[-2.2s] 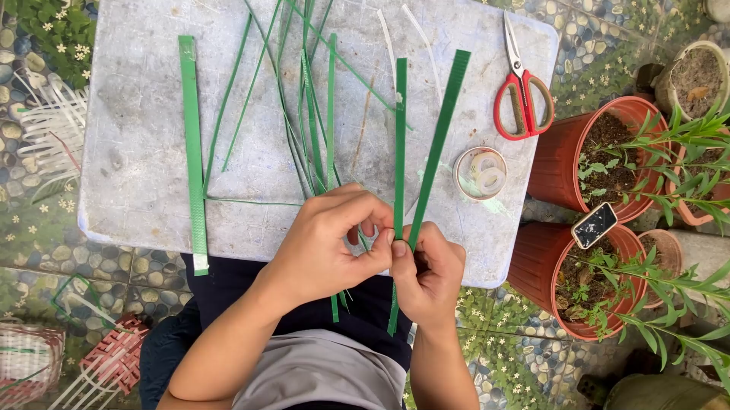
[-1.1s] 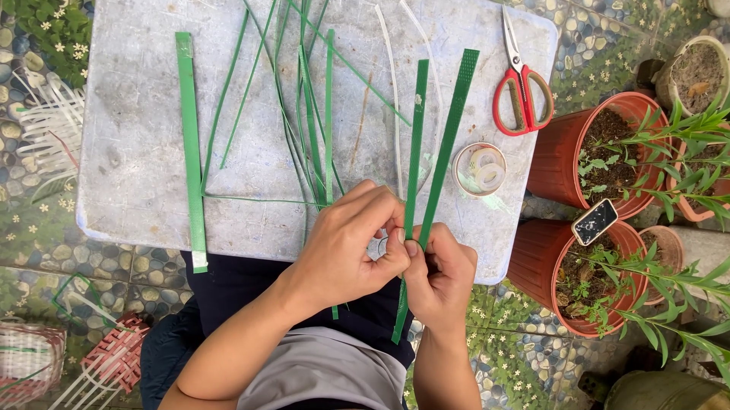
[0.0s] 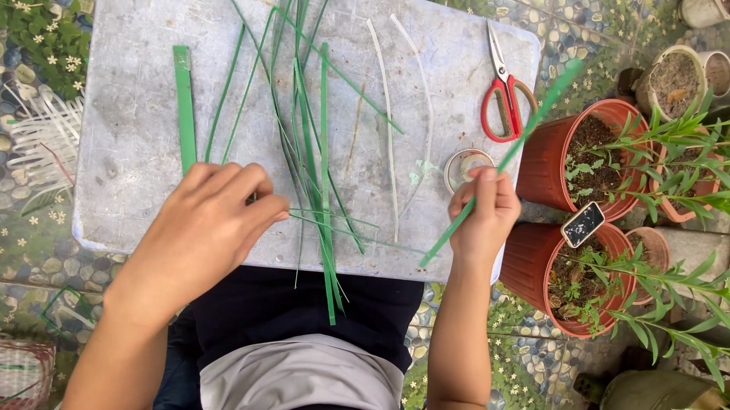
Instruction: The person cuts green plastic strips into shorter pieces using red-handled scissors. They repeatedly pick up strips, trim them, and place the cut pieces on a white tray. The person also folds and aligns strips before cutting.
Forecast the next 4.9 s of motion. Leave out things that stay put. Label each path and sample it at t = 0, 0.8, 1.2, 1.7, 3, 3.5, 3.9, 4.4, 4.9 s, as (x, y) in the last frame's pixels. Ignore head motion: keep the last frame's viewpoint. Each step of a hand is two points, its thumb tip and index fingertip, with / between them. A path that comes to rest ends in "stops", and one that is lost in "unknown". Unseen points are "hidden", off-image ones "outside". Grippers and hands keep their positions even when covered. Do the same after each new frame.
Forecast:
red-handled scissors: (504, 89) (504, 89) (504, 89) (504, 89) (375, 260) (379, 263) (366, 269) (365, 274) (358, 299)
narrow green plastic strip: (362, 210) (317, 213) (263, 164) (267, 95) (362, 136) (370, 151) (350, 160) (345, 167) (352, 194)
narrow green plastic strip: (502, 165) (571, 180) (553, 179) (398, 139) stops
left hand: (271, 216)/(274, 215) (247, 223)/(248, 224) (161, 195)/(168, 200) (207, 159)/(217, 150) (358, 218)/(356, 209) (372, 247)/(358, 218) (361, 251)/(346, 226) (363, 261)/(345, 242) (356, 285)/(324, 239)
right hand: (488, 171)/(470, 182) (560, 175)/(539, 172) (556, 170)/(545, 157) (487, 103)/(478, 105) (376, 313)/(372, 272) (379, 312)/(364, 272) (365, 319)/(357, 273) (368, 318)/(352, 279) (375, 356)/(327, 268)

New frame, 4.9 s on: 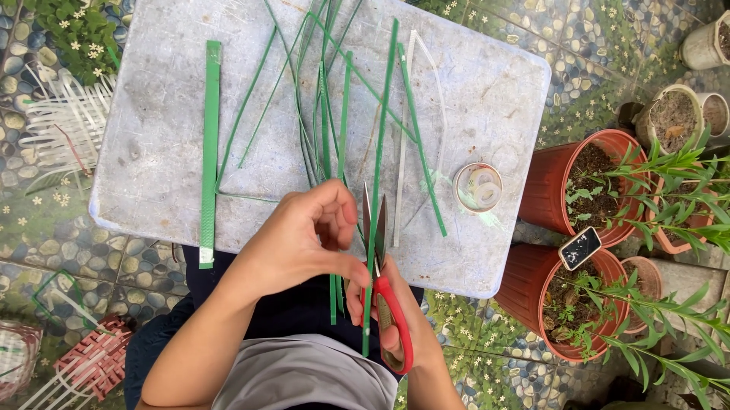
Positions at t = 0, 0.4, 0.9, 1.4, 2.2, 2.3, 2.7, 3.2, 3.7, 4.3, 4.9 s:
red-handled scissors: (380, 285) (372, 285) (364, 287) (355, 341) (363, 308) (364, 306) stops
narrow green plastic strip: (376, 188) (373, 224) (376, 224) (355, 196) (343, 173) (348, 173) (358, 174) (361, 187) (359, 188) (355, 194) (361, 196)
left hand: (374, 275)/(345, 229) (392, 181)/(392, 190) (382, 170)/(398, 218) (352, 228)/(366, 157) (357, 208)/(334, 197) (360, 214)/(340, 203) (364, 219)/(349, 230) (360, 237)/(348, 257) (352, 243)/(341, 263) (352, 243)/(339, 263) (358, 249)/(348, 265)
right hand: (396, 338)/(345, 259) (380, 337)/(360, 299) (363, 338)/(367, 299) (369, 403)/(354, 333) (356, 334)/(349, 312) (356, 329)/(349, 311) (356, 323)/(355, 318) (355, 312)/(358, 311) (351, 313)/(353, 312) (334, 321)/(345, 307) (337, 314)/(342, 307)

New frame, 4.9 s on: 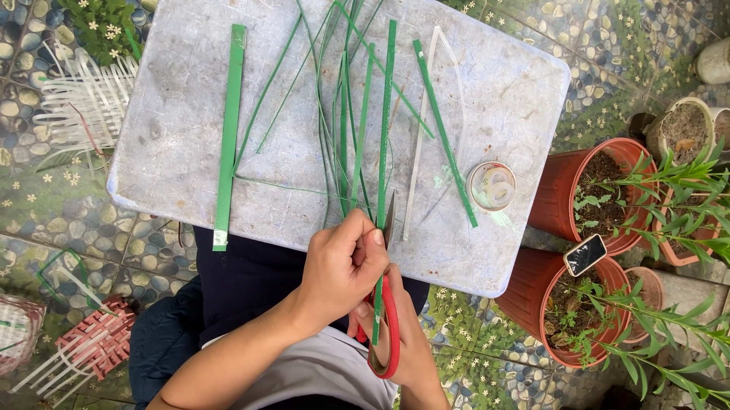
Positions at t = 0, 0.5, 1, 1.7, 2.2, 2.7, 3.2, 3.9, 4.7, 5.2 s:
red-handled scissors: (386, 287) (386, 285) (382, 285) (380, 290) (380, 292) (383, 290) (386, 286) (388, 283) (390, 276) (391, 267)
narrow green plastic strip: (382, 182) (383, 178) (380, 178) (373, 191) (375, 193) (379, 199) (382, 198) (388, 200) (393, 202) (390, 197)
left hand: (377, 235)/(365, 250) (377, 234)/(365, 250) (369, 224)/(358, 247) (368, 232)/(353, 256) (371, 237)/(356, 258) (372, 241)/(356, 264) (373, 239)/(357, 261) (377, 243)/(360, 263) (380, 250)/(363, 266) (376, 243)/(363, 265)
right hand: (353, 298)/(357, 292) (353, 297)/(363, 300) (352, 300)/(365, 301) (350, 304)/(356, 306) (349, 304)/(354, 304) (357, 304)/(353, 299) (362, 309)/(356, 284) (363, 300)/(355, 300) (361, 295)/(367, 290) (369, 284)/(378, 287)

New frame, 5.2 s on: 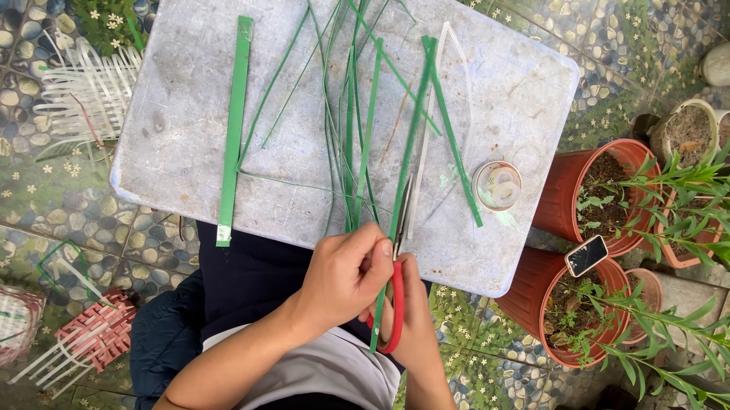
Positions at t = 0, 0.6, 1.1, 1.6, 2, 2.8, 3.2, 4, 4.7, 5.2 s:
red-handled scissors: (398, 266) (532, 108) (513, 104) stops
narrow green plastic strip: (399, 196) (358, 144) (334, 119) (313, 122) (268, 120) (236, 126) (194, 110) (190, 117) stops
narrow green plastic strip: (451, 133) (451, 133) (451, 133) (451, 133) (451, 133) (451, 133) (451, 133) (486, 140) (437, 233) (494, 241)
left hand: (385, 243)/(371, 265) (325, 197)/(332, 199) (322, 177)/(328, 161) (306, 212)/(315, 188) (286, 204)/(293, 184) (241, 161)/(226, 141) (187, 117)/(184, 118) (260, 234)/(274, 258) (356, 267)/(368, 265) (341, 272)/(346, 269)
right hand: (376, 283)/(384, 287) (527, 124)/(548, 117) (438, 24)/(439, 3) outside (556, 348)/(466, 354) outside (551, 278)/(522, 283) (464, 186)/(464, 183) (419, 233)/(420, 226) (425, 239)/(420, 230)

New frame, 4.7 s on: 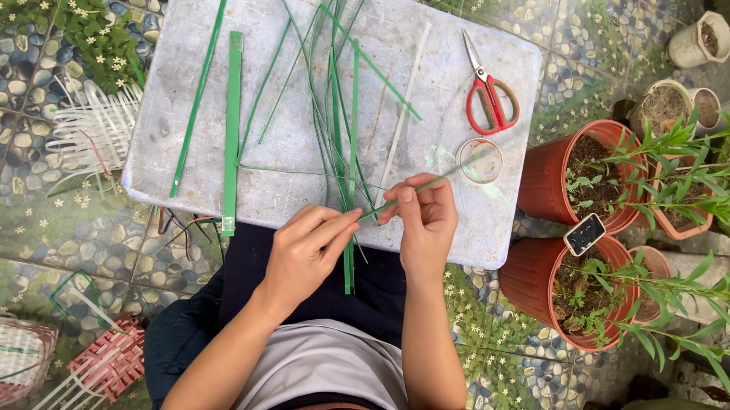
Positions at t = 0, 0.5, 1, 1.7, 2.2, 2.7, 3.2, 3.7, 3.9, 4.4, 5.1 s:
narrow green plastic strip: (424, 187) (475, 183) (473, 294) (442, 306) (438, 312) (460, 301) (420, 311) (402, 315) (403, 311) (449, 314) (425, 316)
left hand: (352, 222)/(363, 217) (338, 224)/(342, 217) (340, 216)/(352, 217) (339, 209)/(343, 216) (335, 212)/(333, 219) (334, 215)/(340, 214) (347, 225)/(352, 231) (341, 248)/(339, 251) (348, 267)/(348, 269) (351, 250)/(347, 251) (332, 229)/(328, 241)
right hand: (408, 188)/(408, 183) (414, 193)/(409, 187) (392, 234)/(375, 232) (381, 230)/(369, 226) (374, 230)/(363, 223) (404, 234)/(390, 226) (382, 261)/(374, 248) (374, 295)/(365, 273) (382, 309)/(370, 289) (404, 267)/(389, 256) (382, 258)/(370, 247)

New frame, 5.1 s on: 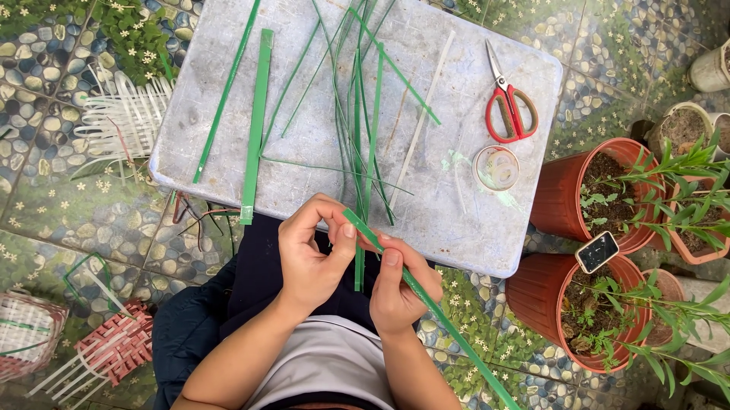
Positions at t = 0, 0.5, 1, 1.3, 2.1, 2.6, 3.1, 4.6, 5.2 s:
narrow green plastic strip: (438, 312) (405, 310) (455, 287) (454, 284) (490, 142) (444, 134) hidden (225, 79) (225, 79)
wide green plastic strip: (257, 128) (257, 128) (257, 128) (257, 128) (257, 128) (257, 128) (257, 128) (347, 120) (386, 120)
left hand: (352, 220)/(347, 232) (326, 207)/(326, 219) (280, 192)/(294, 217) (354, 208)/(355, 207) (358, 237)/(350, 243) (358, 232)/(365, 200) (255, 136)/(248, 115) (309, 158)/(324, 155) (356, 157)/(360, 152)
right hand: (399, 252)/(387, 242) (372, 249)/(364, 236) (411, 236)/(393, 224) (404, 228)/(385, 216) (396, 212)/(386, 217) (390, 216)/(377, 230) (369, 232)/(351, 229) (530, 133)/(530, 124) (502, 125)/(514, 116)

